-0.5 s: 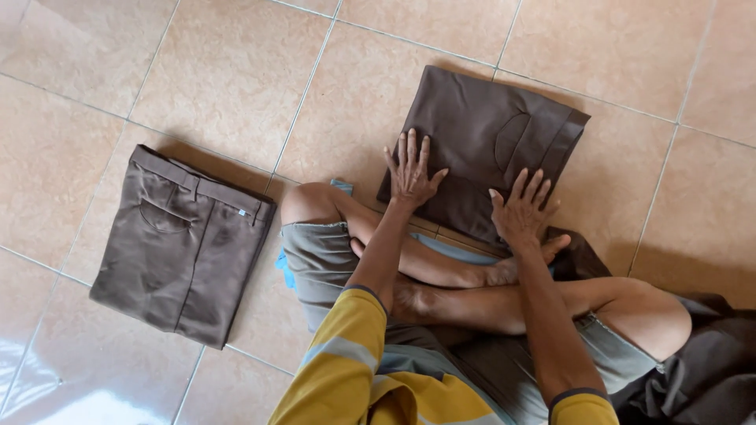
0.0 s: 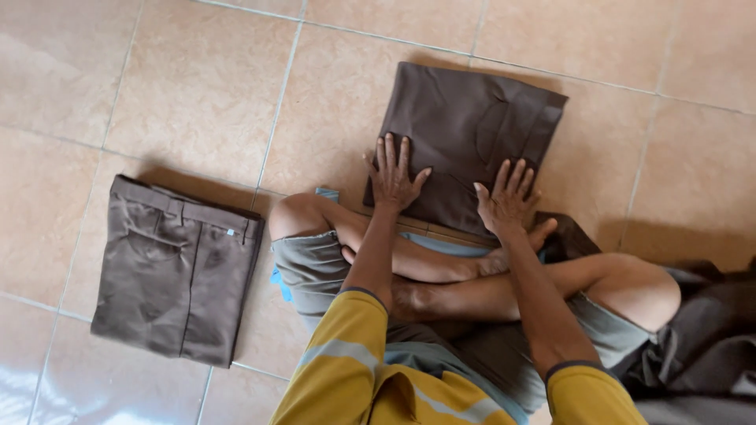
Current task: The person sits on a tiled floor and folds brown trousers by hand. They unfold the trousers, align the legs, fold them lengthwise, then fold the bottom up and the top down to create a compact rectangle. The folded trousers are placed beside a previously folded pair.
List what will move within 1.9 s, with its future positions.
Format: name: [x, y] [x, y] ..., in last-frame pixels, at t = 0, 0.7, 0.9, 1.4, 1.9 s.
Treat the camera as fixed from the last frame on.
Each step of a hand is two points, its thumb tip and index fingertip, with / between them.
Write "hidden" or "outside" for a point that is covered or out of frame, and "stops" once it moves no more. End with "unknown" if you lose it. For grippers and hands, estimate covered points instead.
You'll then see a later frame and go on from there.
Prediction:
left hand: [430, 172]/[405, 138] [423, 176]/[399, 143] [424, 175]/[399, 142] [414, 165]/[401, 133] [430, 173]/[414, 138]
right hand: [477, 184]/[507, 161] [512, 182]/[534, 182] [503, 174]/[515, 185] [516, 178]/[540, 183] [475, 184]/[513, 160]

